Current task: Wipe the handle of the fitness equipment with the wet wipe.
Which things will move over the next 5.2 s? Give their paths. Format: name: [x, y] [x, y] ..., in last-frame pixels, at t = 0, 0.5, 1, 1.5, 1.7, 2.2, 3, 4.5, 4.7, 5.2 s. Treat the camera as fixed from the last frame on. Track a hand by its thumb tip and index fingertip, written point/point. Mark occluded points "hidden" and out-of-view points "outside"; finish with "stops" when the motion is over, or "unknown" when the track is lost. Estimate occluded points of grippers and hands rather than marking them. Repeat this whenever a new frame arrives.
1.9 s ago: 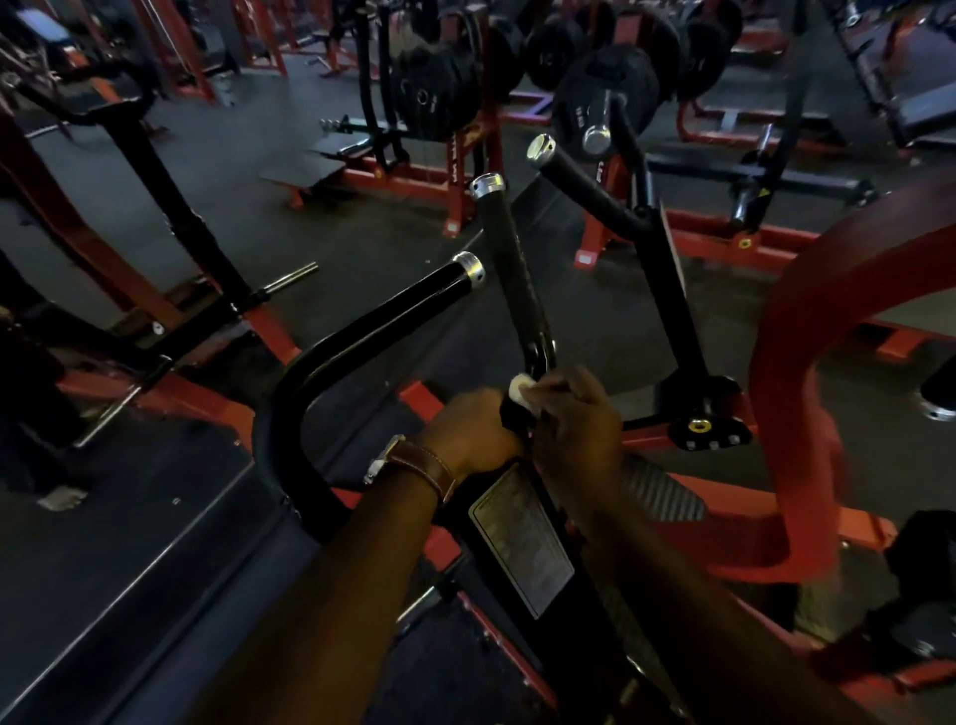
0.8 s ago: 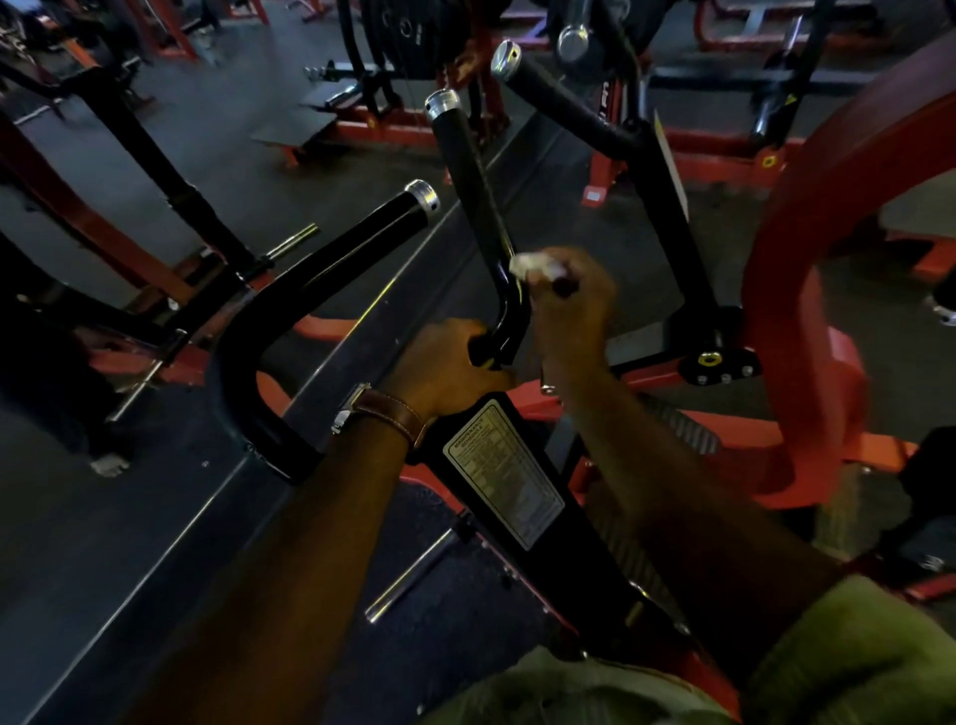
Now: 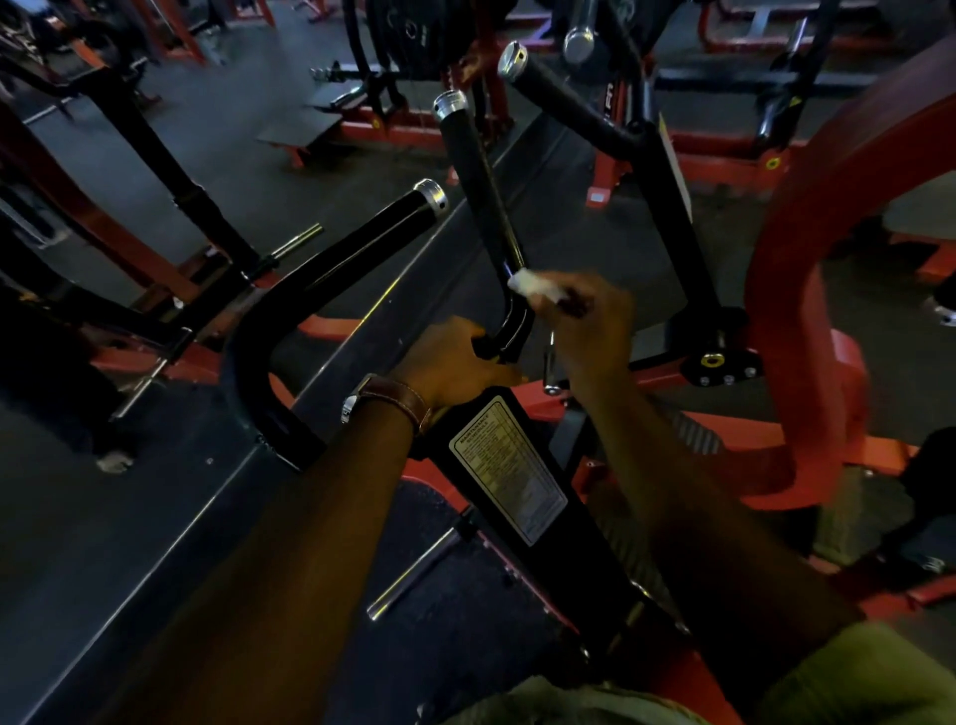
white wet wipe: [533, 284] [522, 258] [511, 233] [499, 207] [545, 281] [499, 294] [524, 209] [492, 254] [465, 164] [487, 141]
left hand: [523, 377]/[499, 365] [521, 376]/[507, 371] [519, 377]/[506, 364] [524, 374]/[503, 364] [524, 374]/[502, 361] [523, 374]/[501, 362] [524, 376]/[501, 368] [523, 334]/[514, 333] [519, 326]/[514, 317] [536, 296]/[524, 313]
right hand: [527, 301]/[534, 286] [487, 296]/[486, 285] [488, 294]/[484, 280] [507, 211]/[517, 219] [543, 288]/[541, 297] [514, 305]/[492, 299] [514, 216]/[509, 215] [492, 242]/[488, 241] [472, 173]/[466, 162] [492, 144]/[482, 131]

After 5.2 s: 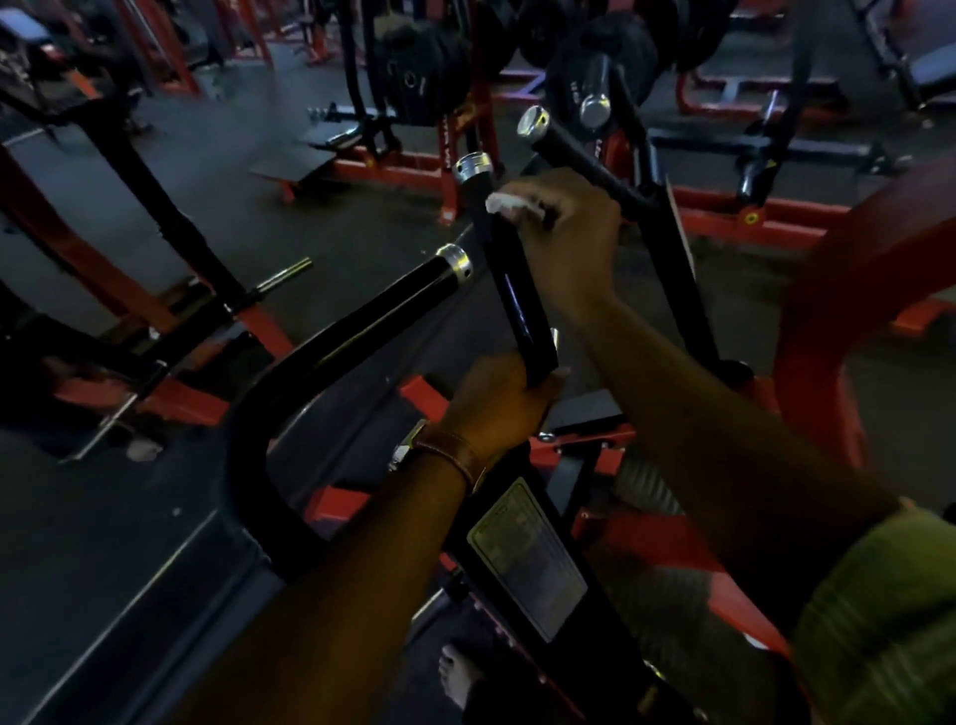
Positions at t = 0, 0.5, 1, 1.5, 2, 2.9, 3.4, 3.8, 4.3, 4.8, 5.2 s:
white wet wipe: [511, 205] [512, 205] [517, 200] [498, 268] [496, 283] [474, 245] [524, 250] [479, 258] [511, 220] [518, 230] [488, 178]
left hand: [558, 367]/[543, 382] [548, 359]/[543, 346] [546, 361]/[545, 335] [544, 366]/[544, 347] [546, 359]/[539, 342] [543, 359]/[541, 339] [545, 358]/[537, 337] [541, 358]/[536, 335] [544, 357]/[538, 334] [541, 357]/[543, 337] [538, 361]/[541, 350]
right hand: [515, 208]/[506, 194] [506, 226]/[490, 229] [510, 206]/[509, 200] [489, 259]/[499, 268] [509, 281]/[498, 278] [477, 261]/[463, 270] [510, 264]/[492, 276] [509, 254]/[487, 269] [500, 238]/[480, 252] [512, 229]/[507, 223] [508, 181]/[489, 165]

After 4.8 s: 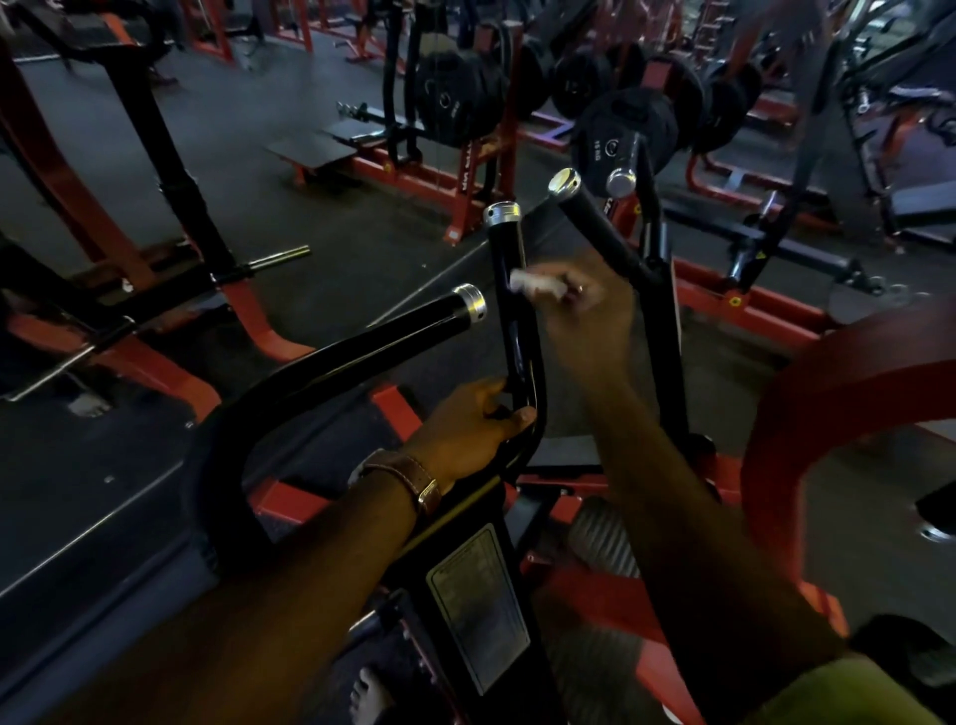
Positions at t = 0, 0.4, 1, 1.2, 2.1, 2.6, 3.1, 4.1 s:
white wet wipe: [535, 283] [517, 228] [512, 195] [507, 215] [493, 218] [534, 263] [540, 323] [598, 420]
left hand: [533, 407]/[537, 388] [529, 411]/[532, 400] [531, 410]/[535, 399] [530, 409]/[536, 393] [529, 408]/[535, 394] [529, 409]/[532, 403] [531, 407]/[528, 423] [560, 407]/[547, 409]
right hand: [529, 280]/[526, 274] [535, 235]/[520, 217] [521, 199]/[501, 205] [508, 212]/[492, 201] [490, 220]/[473, 223] [518, 245]/[487, 246] [530, 321]/[511, 332] [604, 414]/[584, 413]

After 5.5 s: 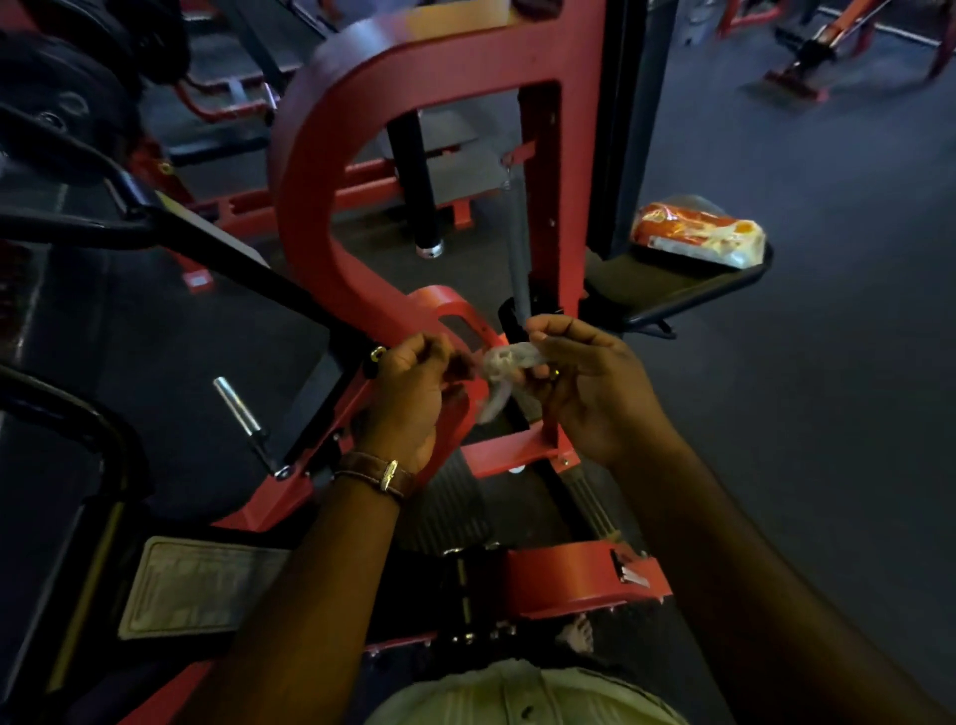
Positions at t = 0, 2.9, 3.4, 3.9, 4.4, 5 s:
white wet wipe: [506, 369] hidden [414, 164] [401, 168] [395, 158] [403, 155]
left hand: [463, 339]/[472, 351] [431, 259]/[428, 243] [424, 269]/[426, 255] [420, 273]/[422, 255] [387, 229]/[417, 228] [412, 173]/[402, 166]

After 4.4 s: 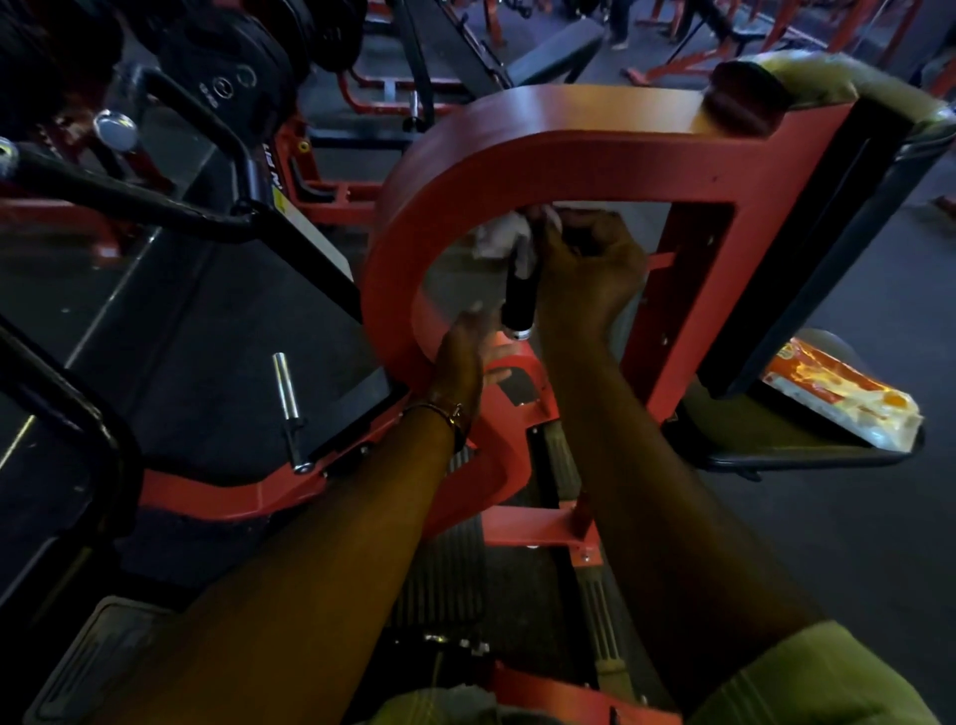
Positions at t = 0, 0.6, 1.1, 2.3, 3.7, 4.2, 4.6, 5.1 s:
white wet wipe: [511, 236] [521, 235] [526, 219] [548, 235] [503, 266] [516, 285] [526, 299] [537, 315]
left hand: [477, 302]/[510, 306] [524, 258]/[516, 245] [521, 237]/[522, 232] [498, 277]/[501, 271] [481, 279]/[500, 277] [499, 326]/[502, 296] [501, 335]/[500, 313] [507, 278]/[510, 295]
right hand: [538, 228]/[546, 244] [538, 255]/[546, 248] [543, 228]/[548, 227] [551, 338]/[559, 318] [523, 285]/[533, 273] [553, 216]/[534, 217] [546, 230]/[531, 227] [516, 328]/[512, 319]

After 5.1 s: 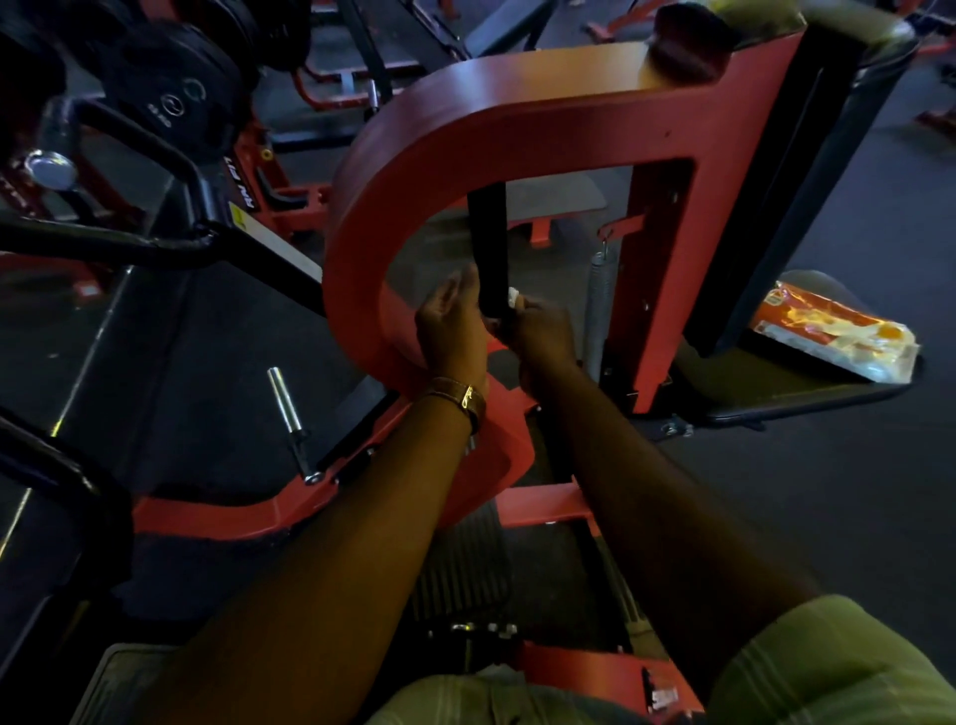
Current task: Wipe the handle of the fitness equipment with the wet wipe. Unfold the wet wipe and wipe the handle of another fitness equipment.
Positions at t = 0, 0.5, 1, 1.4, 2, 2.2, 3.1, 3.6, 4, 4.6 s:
white wet wipe: [514, 297] [514, 299] [511, 295] [535, 330] [944, 630] outside outside outside outside [866, 90]
left hand: [475, 265]/[481, 282] [503, 272]/[482, 265] [503, 271]/[482, 265] [503, 322]/[501, 331] [925, 599]/[915, 613] outside outside outside outside [851, 94]/[845, 84]
right hand: [494, 314]/[488, 306] [507, 306]/[490, 309] [514, 298]/[504, 303] [540, 345]/[524, 338] outside outside outside outside outside [880, 80]/[879, 69]

